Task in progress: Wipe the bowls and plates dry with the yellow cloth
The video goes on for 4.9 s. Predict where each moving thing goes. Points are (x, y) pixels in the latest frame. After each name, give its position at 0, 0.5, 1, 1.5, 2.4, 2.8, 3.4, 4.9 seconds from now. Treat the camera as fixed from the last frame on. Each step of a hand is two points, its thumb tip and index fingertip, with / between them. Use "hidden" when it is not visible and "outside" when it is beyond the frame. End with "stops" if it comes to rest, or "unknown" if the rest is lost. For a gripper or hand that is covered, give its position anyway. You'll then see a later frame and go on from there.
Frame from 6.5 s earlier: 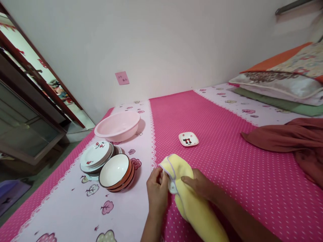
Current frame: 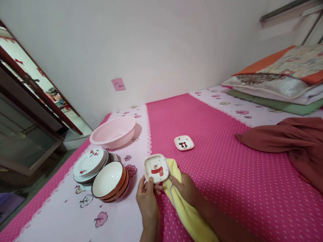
small square white dish with red-scarf bear: (156, 168) (159, 168) (160, 168) (160, 169) (162, 168) stops
yellow cloth: (185, 207) (188, 209) (195, 197) (200, 186) (195, 199) (195, 200) stops
left hand: (153, 175)/(149, 173) (156, 175)/(152, 172) (157, 175)/(153, 172) (156, 176)/(153, 173) (158, 174)/(155, 171) (159, 174)/(156, 171) stops

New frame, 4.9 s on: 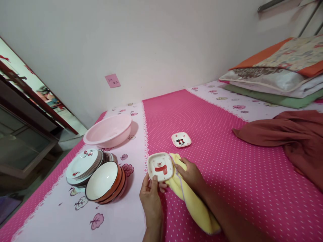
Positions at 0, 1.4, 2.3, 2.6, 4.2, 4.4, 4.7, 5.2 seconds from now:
small square white dish with red-scarf bear: (160, 167) (153, 165) (177, 135) (179, 137) stops
yellow cloth: (191, 198) (181, 188) (180, 185) (181, 187) (183, 191) stops
left hand: (158, 173)/(153, 170) (152, 173)/(145, 173) (171, 136)/(171, 138) (174, 136)/(173, 138) unknown
right hand: (176, 164)/(176, 163) (176, 163)/(175, 163) (175, 162)/(173, 157) (174, 160)/(173, 159) (177, 162)/(175, 162) stops

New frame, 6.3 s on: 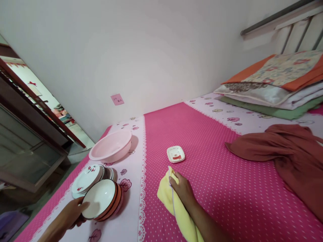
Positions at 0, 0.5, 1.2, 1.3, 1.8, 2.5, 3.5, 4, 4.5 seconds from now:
yellow cloth: (178, 206) (178, 205) (175, 200) (175, 200) (175, 201) (171, 208) (184, 175) (192, 180) (200, 184)
orange bowl with white inside: (99, 199) (123, 193) (139, 176) (141, 177) (141, 179) (143, 177) (150, 178) stops
left hand: (92, 202)/(88, 204) (132, 201)/(125, 202) (141, 187)/(137, 185) (142, 187)/(139, 178) (136, 181)/(135, 172) (129, 178)/(135, 169) (138, 179)/(137, 171) (133, 180)/(133, 169) (133, 179)/(134, 169)
right hand: (171, 177)/(170, 177) (171, 177)/(170, 176) (170, 176)/(170, 178) (170, 176)/(170, 178) (170, 177)/(170, 178) (166, 189)/(163, 178) (192, 161)/(189, 158) unknown

